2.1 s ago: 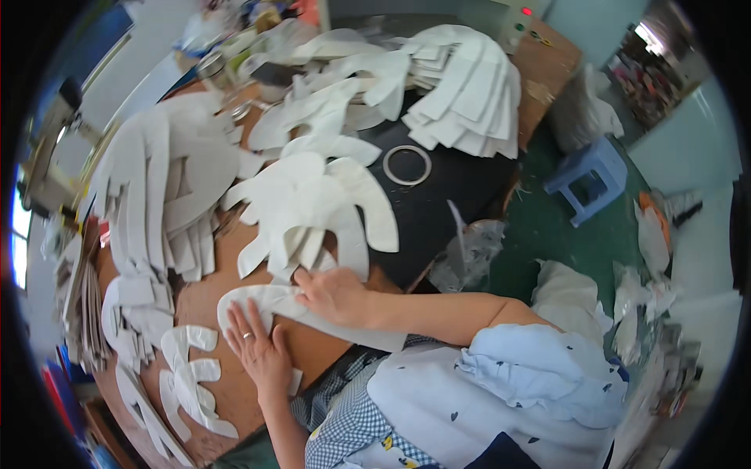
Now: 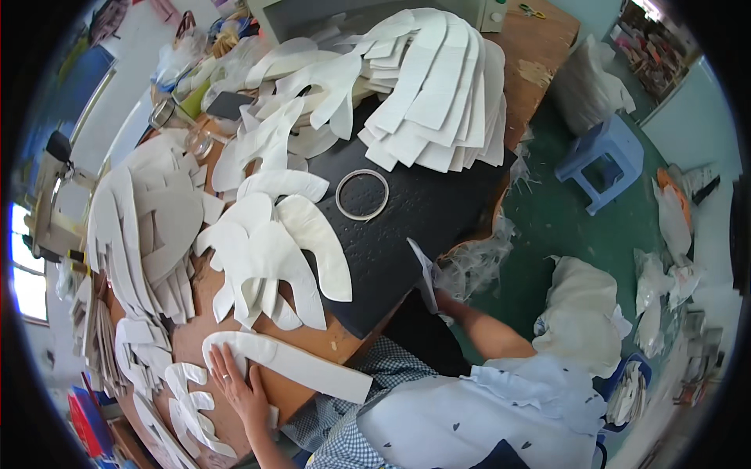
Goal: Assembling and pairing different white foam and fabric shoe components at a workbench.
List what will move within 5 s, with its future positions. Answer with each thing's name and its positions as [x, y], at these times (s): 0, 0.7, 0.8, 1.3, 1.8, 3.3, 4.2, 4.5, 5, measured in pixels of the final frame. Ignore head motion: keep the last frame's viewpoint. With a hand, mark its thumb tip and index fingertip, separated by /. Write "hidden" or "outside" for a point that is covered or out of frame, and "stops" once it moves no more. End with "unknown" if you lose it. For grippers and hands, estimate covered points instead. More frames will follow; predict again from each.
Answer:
white U-shaped foam piece: [282, 358] [282, 358] [282, 358] [282, 358] [282, 358] [294, 356] [298, 362] [298, 374] [275, 350]
thin glossy white curved sheet: [235, 344] [235, 344] [235, 344] [235, 344] [235, 344] [230, 342] [227, 344] [221, 346] [250, 354]
left hand: [250, 371]/[223, 346] [250, 362]/[227, 339] [248, 361]/[224, 340] [247, 355]/[223, 335] outside [289, 363]/[262, 354] [285, 354]/[276, 348] [276, 355]/[269, 352] [226, 362]/[227, 359]
right hand: [435, 295]/[434, 286] [400, 280]/[401, 273] [402, 285]/[403, 280] [508, 231]/[507, 227] [519, 201]/[519, 195] [299, 347]/[297, 334] [288, 346]/[278, 330] [279, 352]/[257, 339] [292, 339]/[283, 335]

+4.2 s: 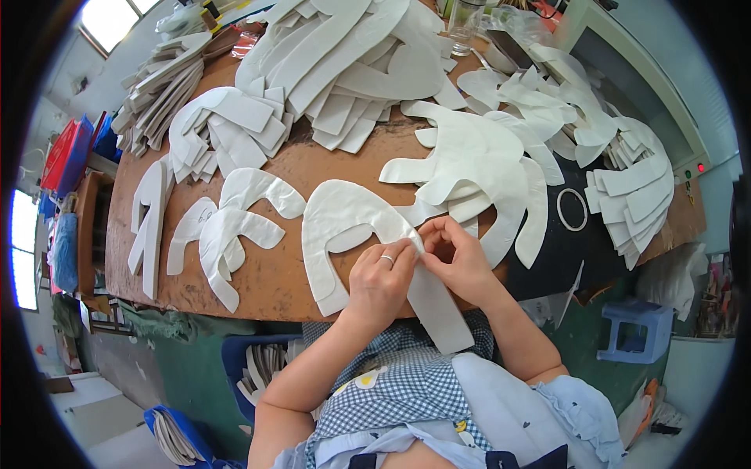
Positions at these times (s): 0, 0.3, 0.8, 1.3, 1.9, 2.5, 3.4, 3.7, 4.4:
white U-shaped foam piece: [420, 277] [416, 288] [404, 250] [418, 270] [418, 270] [418, 270] [399, 233] [388, 230] [402, 269]
thin glossy white curved sheet: [345, 206] [343, 204] [357, 233] [365, 226] [362, 227] [375, 219] [162, 257] [285, 205] [406, 238]
left hand: [410, 261]/[411, 250] [403, 255]/[403, 249] [333, 222]/[335, 220] [391, 283]/[383, 234] [366, 265]/[341, 225] [384, 276]/[374, 226] [153, 268]/[160, 260] [319, 249]/[315, 225] [380, 291]/[371, 264]
right hand: [423, 256]/[425, 236] [415, 256]/[408, 229] [433, 253]/[428, 244] [417, 244]/[419, 227] [415, 300]/[418, 250] [431, 271]/[437, 253] [432, 257]/[426, 228] [407, 261]/[406, 234] [409, 257]/[400, 252]

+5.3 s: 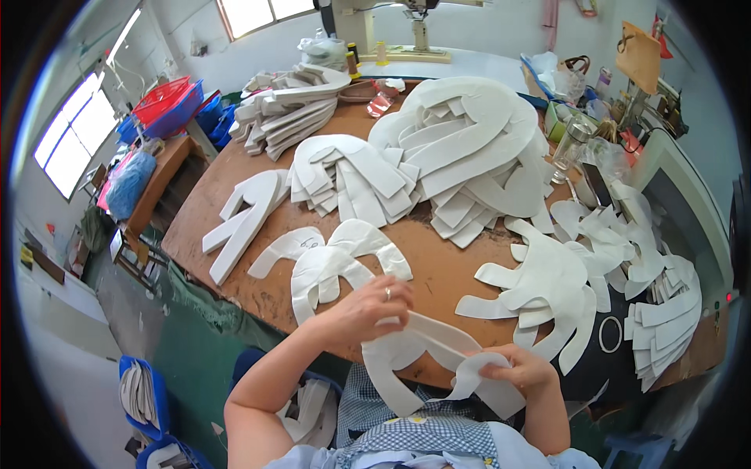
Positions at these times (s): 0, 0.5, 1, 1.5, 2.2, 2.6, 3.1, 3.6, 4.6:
white U-shaped foam piece: [428, 332] [290, 222] [369, 167] stops
thin glossy white curved sheet: [473, 369] [476, 356] [466, 346] [537, 303] [443, 306] [437, 298] [435, 297] [437, 300] [477, 303]
left hand: [397, 333]/[409, 321] [213, 192]/[221, 182] [330, 121]/[333, 105] [413, 355]/[416, 319] [420, 324]/[414, 330] [412, 301]/[401, 309] [411, 305]/[398, 306] [406, 341]/[390, 327] [453, 344]/[463, 308]
right hand: [482, 376]/[464, 362] [487, 365]/[466, 355] [484, 367]/[465, 352] [547, 335]/[546, 320] [456, 308]/[461, 310] [447, 287]/[455, 289] [445, 288]/[455, 287] [442, 289]/[453, 287] [488, 325]/[496, 308]

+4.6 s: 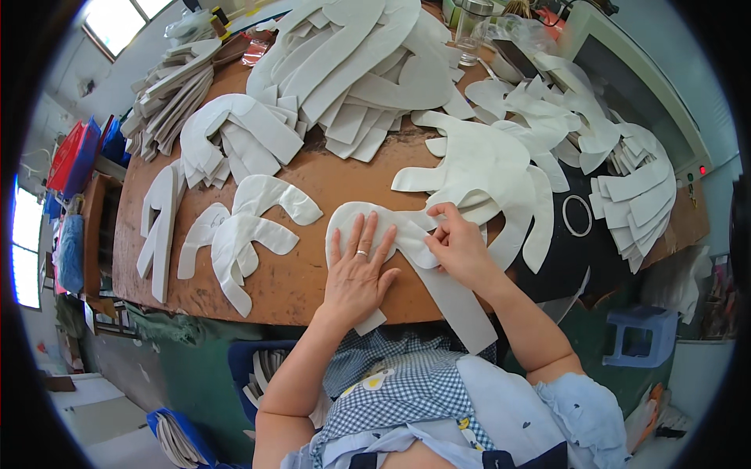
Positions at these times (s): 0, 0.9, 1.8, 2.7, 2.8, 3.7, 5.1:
white U-shaped foam piece: [434, 277] [394, 239] [250, 110] stops
thin glossy white curved sheet: [381, 225] [466, 193] stops
stack of white U-shaped foam pieces: [163, 199] [163, 199] [164, 210] [400, 173] [391, 183] [408, 282] [408, 282]
thin glossy white curved sheet: [238, 236] [238, 236] [238, 236] [238, 236] [234, 238] [353, 247] [342, 247]
left hand: [397, 271]/[393, 228] [356, 277]/[333, 272] [169, 252]/[152, 242] [226, 251]/[206, 246] [215, 255]/[196, 252] [335, 273]/[339, 273] [327, 291]/[327, 301]
right hand: [428, 239]/[431, 217] [419, 275]/[424, 229] [431, 265]/[430, 250] [467, 205]/[449, 178] [455, 211]/[438, 185] [372, 237]/[379, 240] [347, 226]/[362, 219]

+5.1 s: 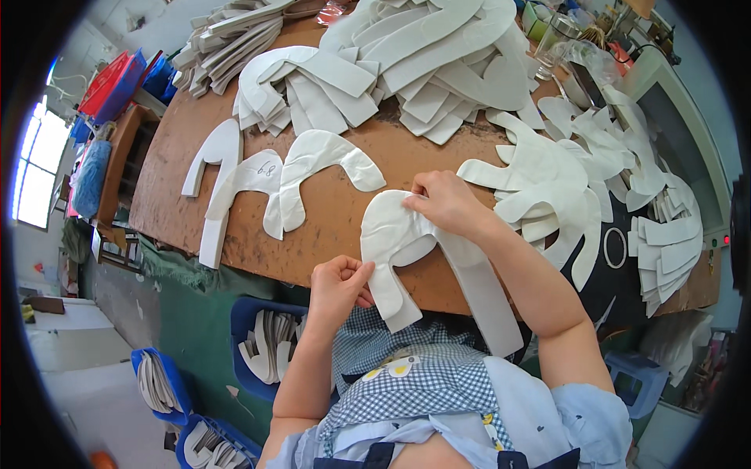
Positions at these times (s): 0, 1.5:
thin glossy white curved sheet: [394, 223] [415, 215]
left hand: [372, 263]/[368, 274] [429, 267]/[435, 224]
right hand: [406, 203]/[421, 200] [460, 243]/[469, 210]

